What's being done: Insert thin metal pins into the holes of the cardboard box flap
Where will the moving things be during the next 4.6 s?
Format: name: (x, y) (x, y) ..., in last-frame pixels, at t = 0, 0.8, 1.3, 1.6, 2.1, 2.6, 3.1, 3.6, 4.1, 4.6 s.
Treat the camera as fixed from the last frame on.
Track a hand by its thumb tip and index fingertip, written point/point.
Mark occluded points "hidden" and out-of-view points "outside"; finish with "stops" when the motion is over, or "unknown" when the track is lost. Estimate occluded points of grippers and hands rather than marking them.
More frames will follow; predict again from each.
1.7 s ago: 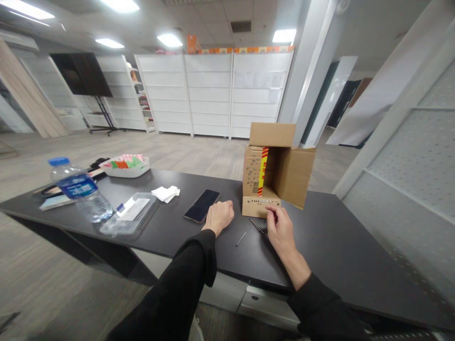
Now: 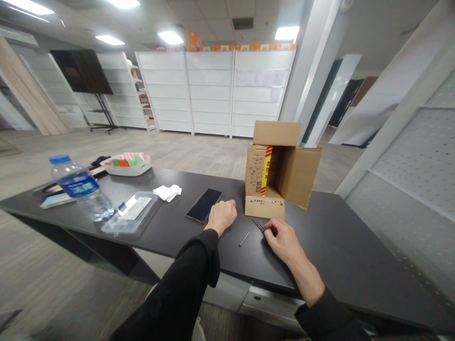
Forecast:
right hand: (269, 230)/(266, 232) (268, 233)/(260, 228) (269, 234)/(260, 229) (268, 235)/(259, 229) (267, 236)/(256, 230) stops

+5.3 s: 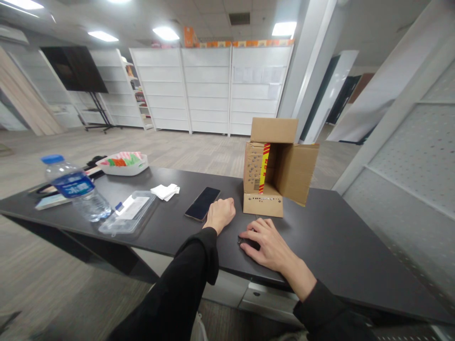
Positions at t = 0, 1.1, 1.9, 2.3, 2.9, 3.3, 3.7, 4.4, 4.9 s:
thin metal pin: (242, 239) (248, 232) (250, 229) (252, 229) (256, 224) (257, 223) hidden hidden hidden
right hand: (243, 246)/(239, 238) (256, 241)/(244, 234) (252, 236)/(245, 233) (255, 232)/(249, 229) (258, 230)/(253, 225) (262, 234)/(253, 223) (262, 234)/(254, 225) (262, 231)/(254, 225) (262, 230)/(254, 224)

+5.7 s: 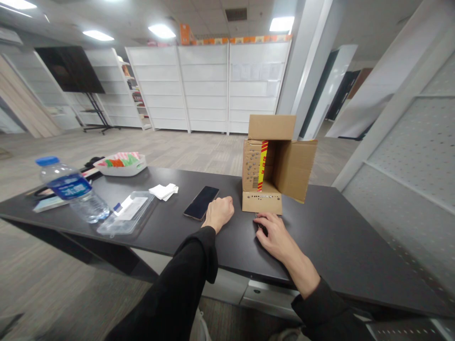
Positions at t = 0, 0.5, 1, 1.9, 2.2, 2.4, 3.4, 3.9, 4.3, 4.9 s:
right hand: (261, 229)/(253, 222) (260, 229)/(252, 222) (258, 227)/(251, 223) (258, 228)/(251, 224) (258, 228)/(251, 224) (259, 226)/(252, 222) (265, 199)/(261, 189) (264, 201)/(260, 192) (263, 202)/(259, 194) (263, 201)/(259, 196)

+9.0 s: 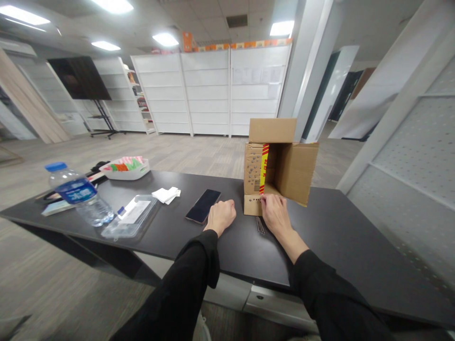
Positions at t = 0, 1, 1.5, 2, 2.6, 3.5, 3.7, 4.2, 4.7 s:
thin metal pin: (262, 198) (261, 199) (262, 200) (260, 202) (256, 222) (256, 222) stops
right hand: (262, 200)/(261, 200) (263, 202)/(258, 199) (262, 202)/(260, 199) (262, 205)/(261, 205) (258, 226)/(256, 227) (257, 228)/(257, 231) (257, 228)/(257, 231) (257, 230)/(254, 229) (272, 215)/(275, 218)

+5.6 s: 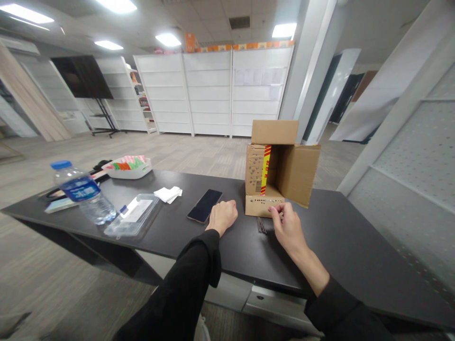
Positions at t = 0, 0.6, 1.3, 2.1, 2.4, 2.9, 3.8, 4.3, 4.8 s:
right hand: (271, 209)/(274, 212) (268, 200)/(268, 200) (267, 200)/(266, 201) (267, 200)/(267, 200) stops

